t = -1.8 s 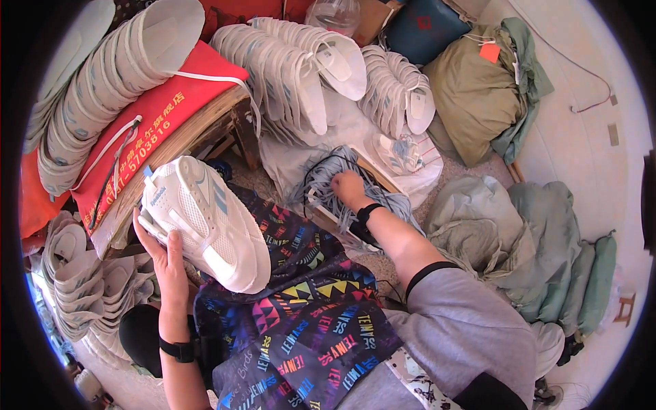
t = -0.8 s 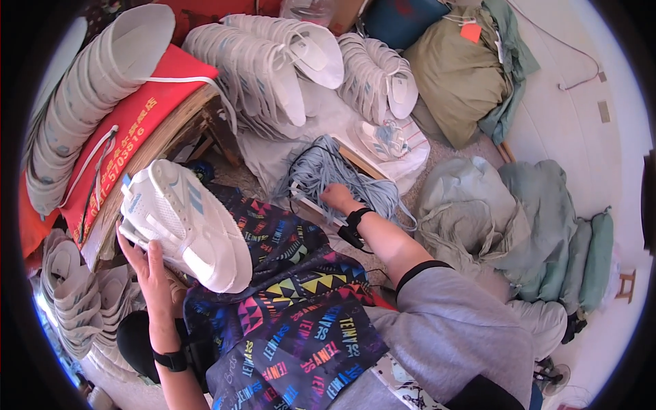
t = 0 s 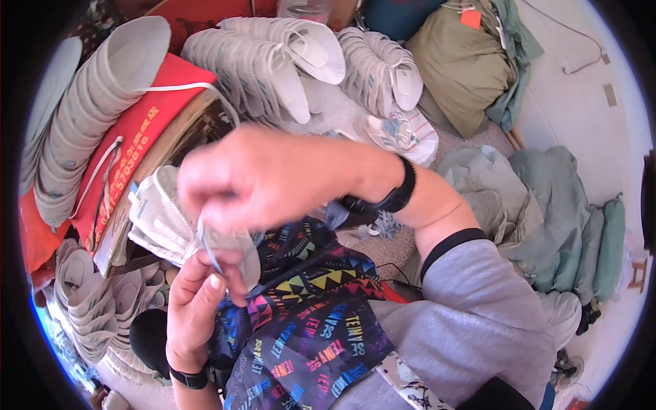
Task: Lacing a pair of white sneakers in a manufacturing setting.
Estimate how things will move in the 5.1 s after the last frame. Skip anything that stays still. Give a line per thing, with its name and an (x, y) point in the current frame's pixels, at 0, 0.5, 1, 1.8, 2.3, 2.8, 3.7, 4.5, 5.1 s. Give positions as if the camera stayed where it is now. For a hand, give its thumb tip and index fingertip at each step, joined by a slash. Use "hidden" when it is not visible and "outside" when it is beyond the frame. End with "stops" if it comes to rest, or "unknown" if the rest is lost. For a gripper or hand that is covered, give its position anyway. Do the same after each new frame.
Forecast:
white sneaker upper: (176, 223) (176, 223) (176, 223) (197, 233) (200, 230) (205, 228) stops
gray-blue shoelace: (208, 249) (230, 199) (195, 259) (210, 214) (195, 240) (233, 226) (219, 233) (213, 234) (201, 239)
left hand: (214, 277)/(227, 258) (163, 305)/(179, 312) (205, 264)/(218, 274) (198, 260)/(194, 242) (184, 253)/(176, 256) outside outside outside/(140, 407) (183, 261)/(190, 259)
right hand: (219, 214)/(218, 208) (337, 83)/(338, 79) (192, 260)/(182, 255) (203, 226)/(205, 215) (200, 232)/(202, 224) (279, 184)/(280, 180) (338, 153)/(339, 159) (399, 107)/(398, 110) (217, 205)/(224, 208)

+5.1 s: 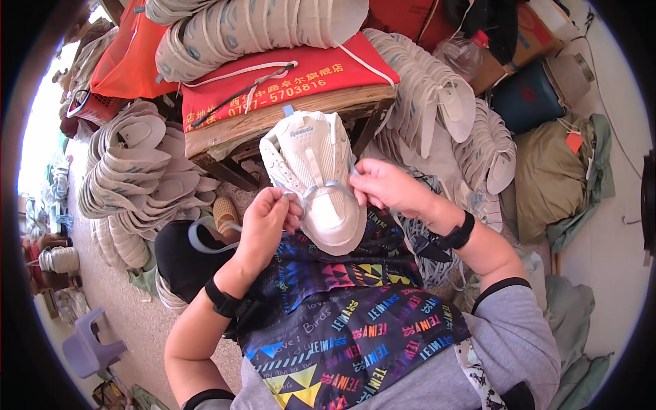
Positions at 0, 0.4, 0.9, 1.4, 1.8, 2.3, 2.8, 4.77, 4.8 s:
left hand: (285, 194)/(292, 197) (295, 198)/(295, 207) (301, 200)/(304, 213) (304, 201)/(306, 211) (302, 202)/(296, 203) (297, 201)/(299, 175) (300, 210)/(302, 187) (301, 186)/(289, 188) (301, 185)/(289, 188)
right hand: (352, 173)/(351, 179) (353, 178)/(349, 189) (346, 169)/(340, 178) (349, 173)/(346, 181) (347, 181)/(342, 186) (344, 188)/(347, 197) (340, 176)/(339, 176) (337, 184)/(329, 163) (337, 185)/(328, 163)

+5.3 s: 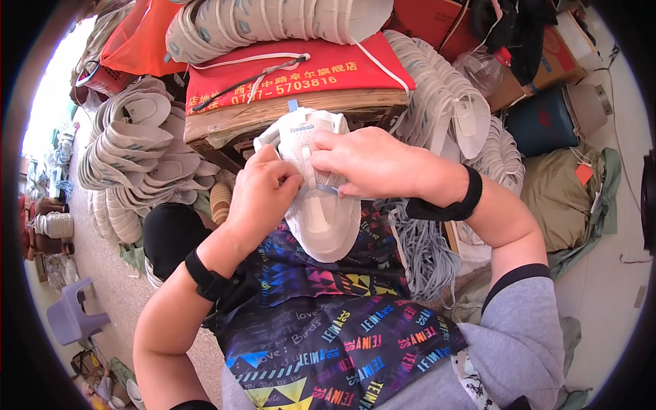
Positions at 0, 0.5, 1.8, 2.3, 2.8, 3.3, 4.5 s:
white sneaker upper: (314, 184) (316, 185) (318, 184) (324, 183) (317, 185) (314, 182) (299, 174)
gray-blue shoelace: (318, 189) (300, 196) (320, 177) (336, 180) (326, 158) (311, 185) (380, 108)
left hand: (298, 182)/(296, 181) (290, 201)/(287, 193) (318, 182)/(312, 146) (323, 190)/(339, 139) (331, 168)/(332, 123) (306, 154)/(310, 146) (337, 215)/(361, 222)
right hand: (345, 191)/(329, 169) (297, 177)/(296, 166) (354, 199)/(340, 172) (344, 194)/(342, 169) (341, 191)/(347, 176) (326, 173)/(332, 166) unknown

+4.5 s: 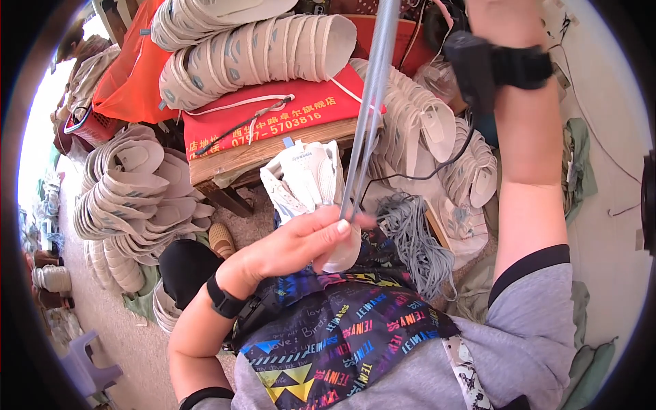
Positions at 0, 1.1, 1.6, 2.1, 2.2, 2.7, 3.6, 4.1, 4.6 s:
gray-blue shoelace: (365, 138) (291, 132) (286, 156) (252, 146) (262, 148) (317, 200) (319, 204) stops
left hand: (347, 225)/(364, 230) outside/(196, 4) (222, 5)/(241, 39) (87, 26)/(67, 68) (105, 28)/(98, 52) (83, 213)/(82, 211) (192, 202)/(206, 201) (294, 216)/(299, 234) (298, 210)/(307, 230)

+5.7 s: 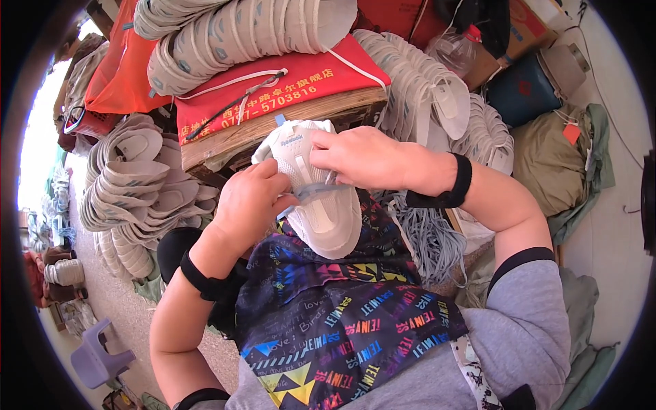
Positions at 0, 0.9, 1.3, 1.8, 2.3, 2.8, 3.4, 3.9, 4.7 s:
gray-blue shoelace: (316, 190) (316, 191) (312, 184) (288, 198) (379, 137) (299, 155) (286, 157) (256, 137) (321, 171)
left hand: (290, 200)/(280, 195) (295, 191)/(287, 187) (309, 172)/(311, 175) (228, 71)/(254, 74) (348, 217)/(352, 240) (238, 116)/(268, 157) (154, 91)/(177, 177) (147, 116)/(160, 109) (295, 203)/(294, 197)
right hand: (340, 177)/(327, 161) (327, 177)/(333, 169) (316, 162)/(317, 165) (265, 124)/(254, 148) unknown

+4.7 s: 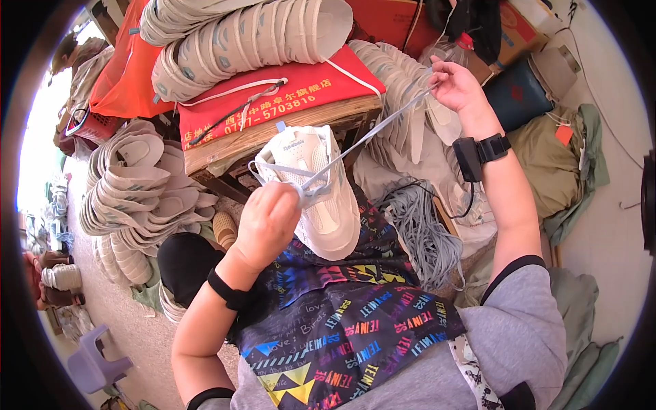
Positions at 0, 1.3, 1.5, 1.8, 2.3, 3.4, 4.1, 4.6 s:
gray-blue shoelace: (320, 176) (316, 186) (310, 188) (313, 189) (312, 191) (310, 193) (281, 196) (390, 113)
left hand: (295, 207)/(294, 201) (114, 213)/(122, 205) (215, 185)/(226, 186) (279, 194)/(286, 203) (284, 203)/(289, 219) (280, 195)/(272, 190) (282, 159)/(278, 170) (342, 189)/(352, 207)
right hand: (437, 63)/(432, 58) (470, 90)/(466, 81) (360, 144)/(357, 146) (340, 171)/(341, 172) (338, 176)/(329, 160) (324, 179)/(331, 171) (300, 207)/(302, 205) unknown

